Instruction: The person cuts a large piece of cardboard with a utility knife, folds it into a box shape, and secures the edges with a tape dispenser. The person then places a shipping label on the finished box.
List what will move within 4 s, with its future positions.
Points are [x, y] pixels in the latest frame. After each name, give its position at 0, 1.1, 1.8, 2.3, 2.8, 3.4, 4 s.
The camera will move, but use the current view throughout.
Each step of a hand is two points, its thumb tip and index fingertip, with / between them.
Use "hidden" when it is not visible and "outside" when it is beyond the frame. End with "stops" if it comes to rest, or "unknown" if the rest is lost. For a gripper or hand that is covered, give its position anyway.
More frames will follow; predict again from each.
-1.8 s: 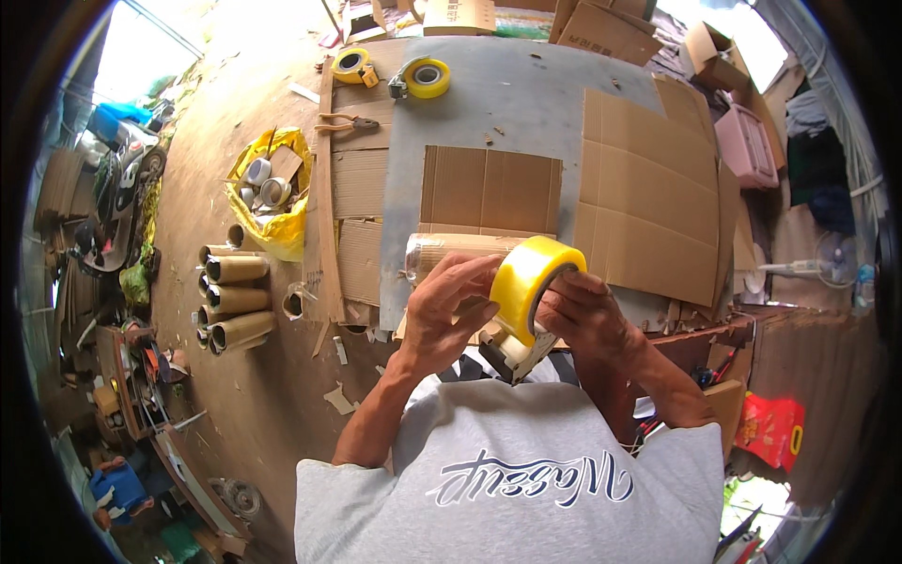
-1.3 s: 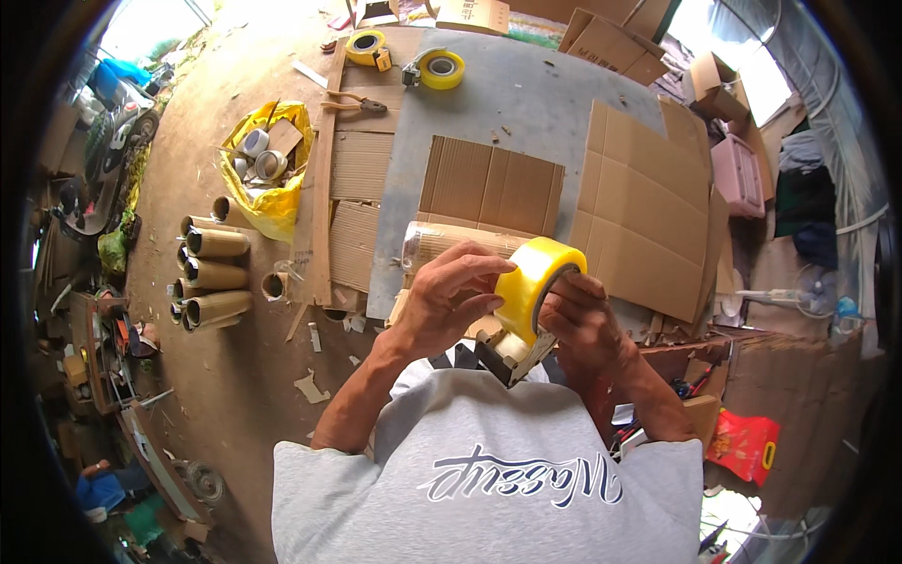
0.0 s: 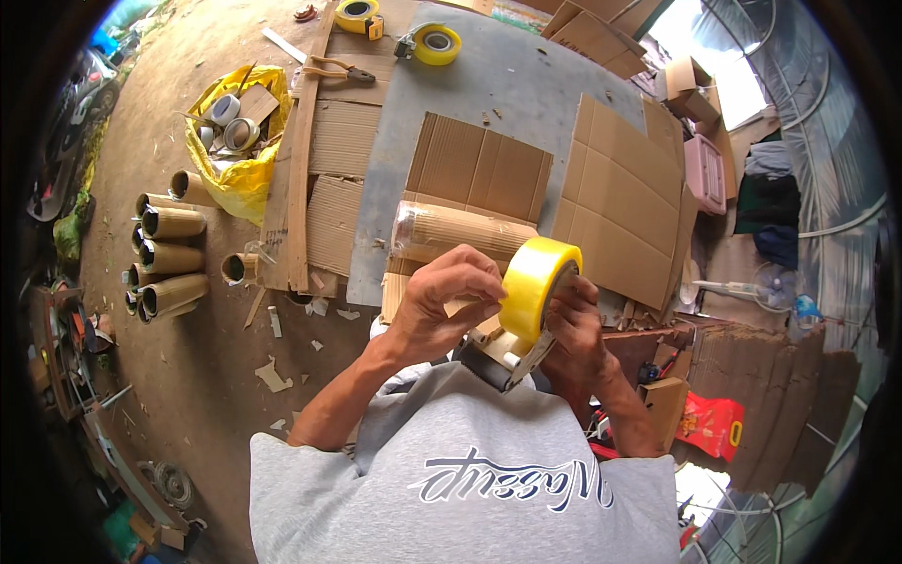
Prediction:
tape dispenser with yellow tape roll: [534, 302] [550, 310] [566, 306] [559, 309] [549, 302] [546, 302] [542, 300]
left hand: [491, 317]/[510, 282] [507, 343]/[547, 284] [513, 352]/[552, 317] [522, 340]/[549, 305] [518, 319]/[548, 287] [517, 315]/[524, 306] [517, 303]/[539, 261]
right hand: [534, 324]/[532, 310] [565, 327]/[557, 319] [571, 320]/[572, 321] [567, 324]/[567, 327] [561, 319]/[556, 317] [557, 318]/[551, 312] [555, 316]/[545, 306]

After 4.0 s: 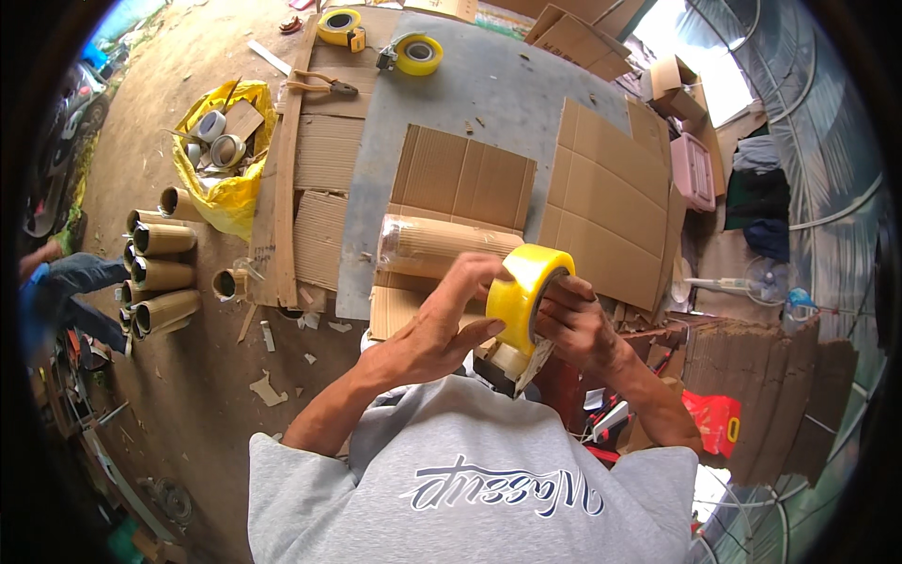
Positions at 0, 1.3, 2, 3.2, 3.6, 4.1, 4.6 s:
tape dispenser with yellow tape roll: [527, 310] [508, 320] [515, 313] [540, 291] [542, 287] [545, 278] [555, 258]
left hand: [500, 315]/[520, 274] [489, 250]/[488, 249] [482, 253]/[488, 232] [479, 346]/[499, 329] [495, 355]/[507, 345] [523, 363]/[532, 358] [529, 336]/[539, 328]
right hand: [541, 326]/[530, 316] [519, 345]/[512, 325] [517, 358]/[513, 332] [525, 334]/[535, 306] [527, 328]/[537, 300] [526, 311]/[541, 289] [536, 298]/[551, 275]

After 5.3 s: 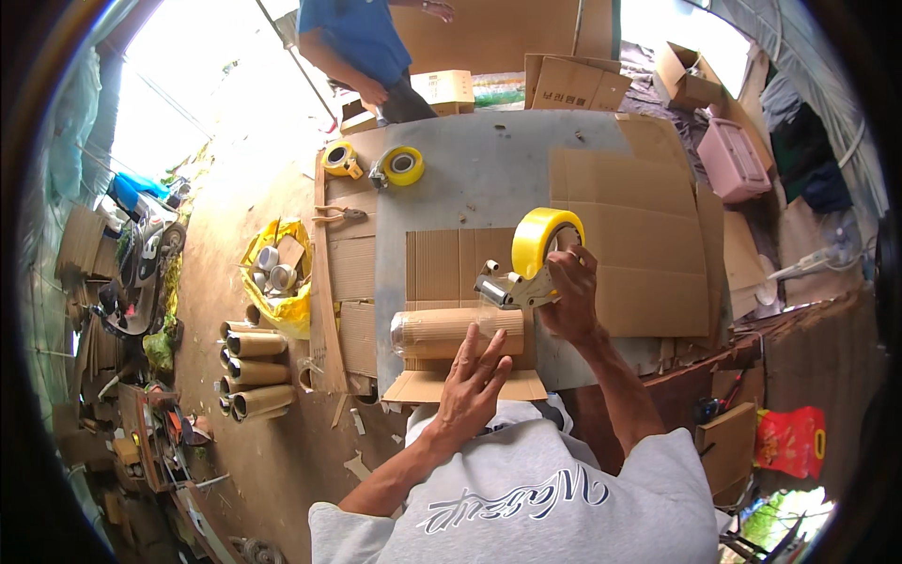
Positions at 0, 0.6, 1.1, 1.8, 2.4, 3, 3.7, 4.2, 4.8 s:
tape dispenser with yellow tape roll: [538, 257] [564, 211] [566, 284] [457, 352] [456, 350] [460, 364] [493, 412] [478, 399] [483, 384]
small creased cardboard sheet: [459, 292] [468, 295] [468, 298] [470, 295] [476, 299] [472, 327] [485, 326] [482, 343] [490, 340]
left hand: [493, 376]/[506, 363] [446, 412]/[460, 398] [423, 404]/[443, 391] [431, 353]/[446, 332] [452, 257]/[459, 231] [427, 355]/[440, 332] [452, 333]/[454, 323] [455, 345]/[474, 333] [466, 355]/[488, 344]
right hand: [537, 285]/[543, 265] [565, 244]/[566, 217] [551, 315]/[562, 292] [441, 388]/[455, 359] [445, 374]/[450, 356] [444, 394]/[459, 375] [477, 440]/[489, 421] [469, 430]/[481, 403] [469, 409]/[489, 391]

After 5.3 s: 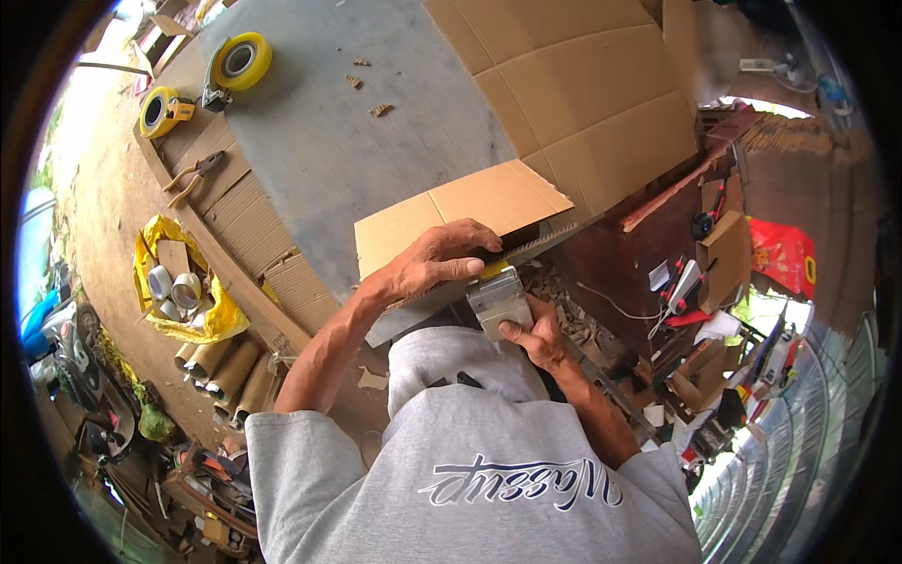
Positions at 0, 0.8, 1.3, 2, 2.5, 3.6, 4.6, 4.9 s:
tape dispenser with yellow tape roll: [499, 296] [497, 286] [496, 285] [497, 285] [498, 292] [504, 309] [498, 325] [502, 337]
left hand: [484, 277]/[495, 252] [475, 208]/[475, 218] [466, 202]/[465, 220] [466, 216]/[461, 215] [451, 218]/[455, 207] [451, 273]/[467, 233] [463, 260]/[483, 225] [458, 260]/[479, 224]
right hand: [498, 326]/[503, 305] [496, 301]/[496, 295] [496, 294]/[494, 295] [497, 293]/[496, 301] [499, 297]/[496, 308] [510, 309]/[503, 322] [508, 329]/[495, 336] [510, 340]/[502, 350]

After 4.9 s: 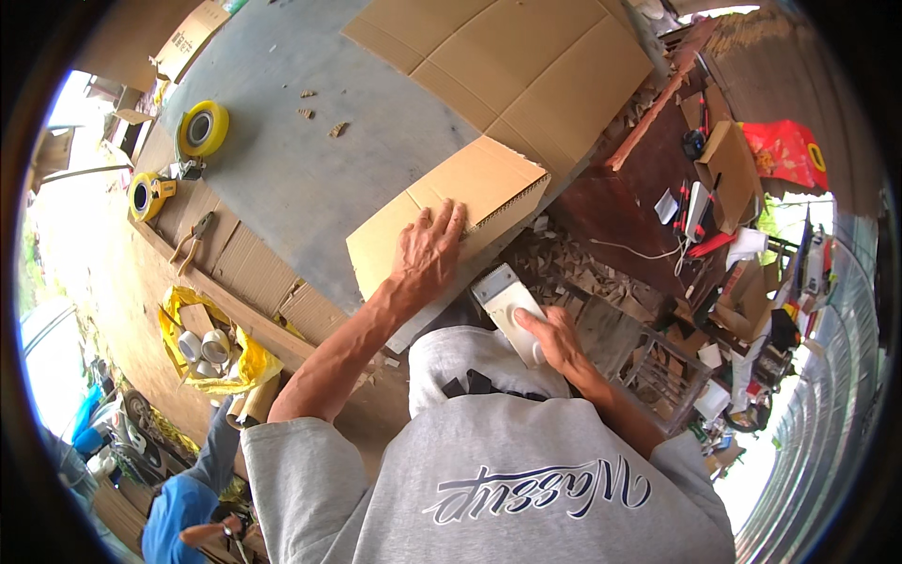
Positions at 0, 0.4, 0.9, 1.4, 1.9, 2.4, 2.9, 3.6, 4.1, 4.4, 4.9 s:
tape dispenser with yellow tape roll: [512, 310] [491, 284] [501, 291] [503, 292] [583, 316] [580, 329] [564, 282] [547, 249] [532, 233] [527, 230] [539, 255]
left hand: [449, 247]/[457, 205] [443, 249]/[454, 205] [470, 234]/[451, 200] [471, 225]/[447, 202] [560, 275]/[556, 261] [571, 301]/[567, 305] [545, 234]/[540, 243] [491, 147]/[488, 148] [459, 162]/[457, 146] [497, 218]/[508, 180] [507, 213]/[511, 163]
right hand: [519, 310]/[518, 324] [491, 280]/[517, 297] [496, 275]/[513, 292] [498, 287]/[516, 291] [593, 331]/[585, 313] [592, 342]/[587, 321] [578, 290]/[571, 288] [559, 249]/[549, 254] [542, 235]/[532, 241] [532, 226]/[523, 228] [545, 251]/[538, 256]

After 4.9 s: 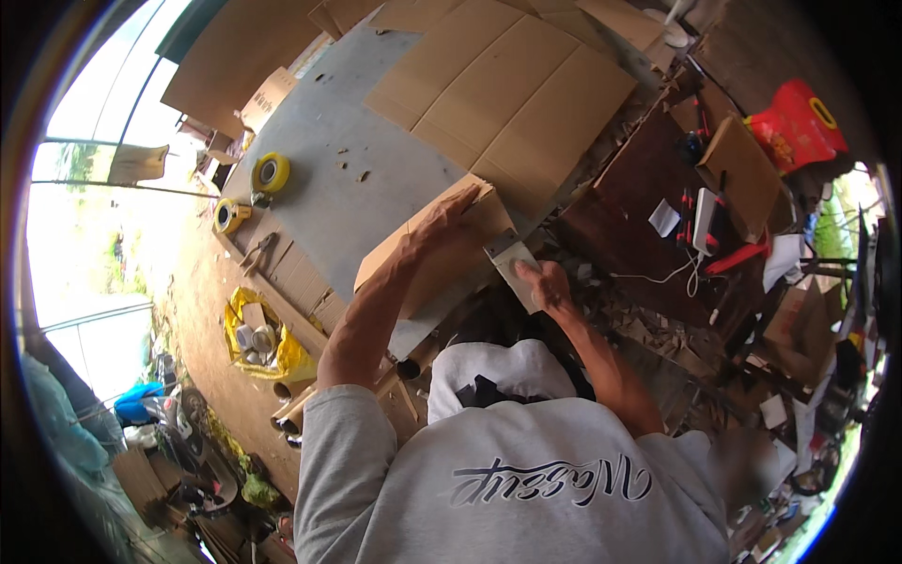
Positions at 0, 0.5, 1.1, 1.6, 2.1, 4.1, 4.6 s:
tape dispenser with yellow tape roll: [519, 272] [529, 267] [549, 255] [541, 307] [579, 348] [403, 313] [414, 311]
small creased cardboard sheet: [434, 248] [438, 240] [452, 236] [458, 238] [443, 251] [409, 247] [409, 247]
left hand: [478, 232]/[480, 190] [496, 212]/[491, 194] [516, 203]/[507, 187] [511, 190]/[507, 184] [395, 268]/[388, 262] [374, 255]/[377, 252] [378, 292]/[376, 253]
right hand: [518, 265]/[524, 276] [519, 243]/[529, 263] [528, 226]/[541, 229] [520, 299]/[545, 294] [582, 345]/[580, 347] [397, 308]/[416, 323] [410, 306]/[428, 324]

